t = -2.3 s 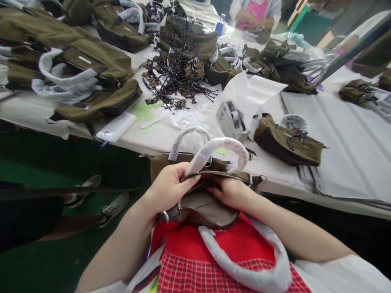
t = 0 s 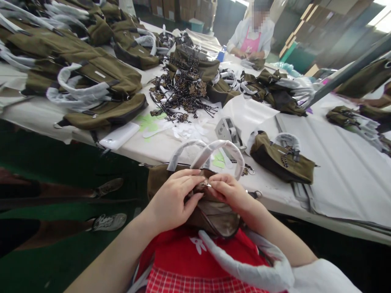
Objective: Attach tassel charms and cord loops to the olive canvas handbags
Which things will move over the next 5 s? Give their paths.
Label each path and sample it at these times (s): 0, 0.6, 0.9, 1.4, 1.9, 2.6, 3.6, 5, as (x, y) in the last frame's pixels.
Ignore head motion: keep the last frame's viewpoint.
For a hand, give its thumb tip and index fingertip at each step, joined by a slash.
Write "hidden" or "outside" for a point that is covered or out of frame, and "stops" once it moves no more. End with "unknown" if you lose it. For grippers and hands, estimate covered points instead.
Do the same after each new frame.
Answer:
olive canvas handbag with wrapped handles: (211, 210) (229, 223) (217, 218) (212, 203) (214, 203) (217, 202) (210, 204) (200, 207)
left hand: (198, 191)/(207, 183) (206, 218)/(221, 218) (217, 196)/(224, 196) (203, 174)/(205, 179) (200, 177)/(203, 180) (209, 180)/(212, 182) (203, 174)/(207, 181) (198, 180)/(196, 185)
right hand: (209, 184)/(217, 197) (216, 178)/(210, 171) (203, 193)/(202, 199) (216, 151)/(215, 149) (223, 155)/(221, 157) (239, 177)/(238, 181) (220, 179)/(218, 183) (206, 181)/(205, 185)

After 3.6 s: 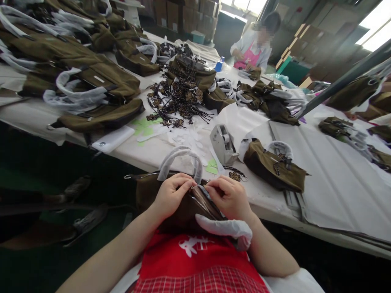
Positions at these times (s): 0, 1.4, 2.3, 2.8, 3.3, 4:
olive canvas handbag with wrapped handles: (197, 212) (187, 215) (190, 201) (188, 193) (207, 197) (238, 224)
left hand: (192, 181)/(197, 187) (187, 186)/(185, 192) (186, 182)/(185, 184) (186, 175)/(186, 181) (209, 182)/(206, 186) (162, 226)/(167, 220)
right hand: (208, 186)/(207, 190) (195, 187)/(194, 191) (192, 195)/(188, 188) unknown

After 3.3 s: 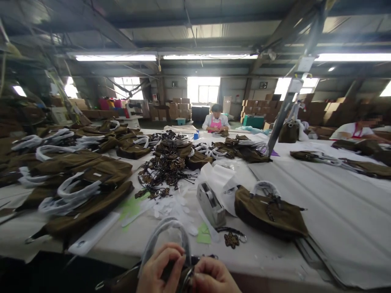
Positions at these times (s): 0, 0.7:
olive canvas handbag with wrapped handles: (186, 283) outside
left hand: (186, 258)/(185, 266) outside
right hand: (199, 278)/(198, 283) (266, 265)/(267, 269)

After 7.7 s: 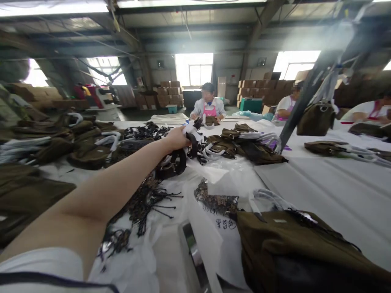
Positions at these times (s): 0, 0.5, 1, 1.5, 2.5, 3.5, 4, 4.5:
bunch of coiled black straps: (174, 161) (134, 243) (124, 274) (128, 263) (126, 274) stops
left hand: (191, 144)/(191, 136) (138, 258)/(155, 227) (140, 272)/(152, 240) (170, 257)/(167, 242) outside outside outside outside

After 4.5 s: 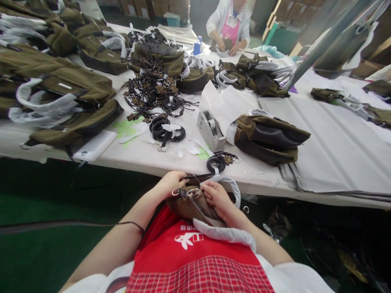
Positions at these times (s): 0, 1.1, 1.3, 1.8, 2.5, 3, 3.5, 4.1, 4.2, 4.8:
olive canvas handbag with wrapped handles: (195, 205) (193, 205) (193, 205) (191, 207) (201, 185) (204, 207) stops
left hand: (188, 181)/(186, 185) (195, 179)/(196, 184) (195, 180)/(196, 182) (195, 180)/(197, 185) (198, 170)/(202, 176) (209, 180)/(205, 184) (207, 184)/(207, 190) stops
right hand: (202, 186)/(203, 190) (199, 187)/(200, 192) (198, 188)/(201, 193) (196, 188)/(198, 192) (209, 183)/(209, 179) (212, 182)/(206, 186) (208, 188)/(205, 191) (204, 191)/(206, 197) stops

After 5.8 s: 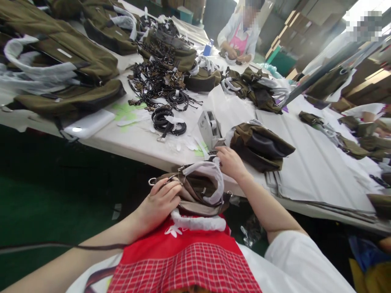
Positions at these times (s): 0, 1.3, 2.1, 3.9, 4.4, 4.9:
olive canvas handbag with wrapped handles: (194, 194) (189, 188) (206, 186) hidden hidden (219, 183)
single coiled black strap: (215, 156) (200, 194) hidden hidden hidden hidden
left hand: (176, 199)/(178, 203) (184, 203)/(182, 208) (211, 156)/(207, 181) (174, 158)/(176, 151) (197, 183)/(195, 181) (193, 182)/(192, 184)
right hand: (220, 161)/(216, 158) (207, 198)/(209, 202) (235, 185)/(235, 195) unknown

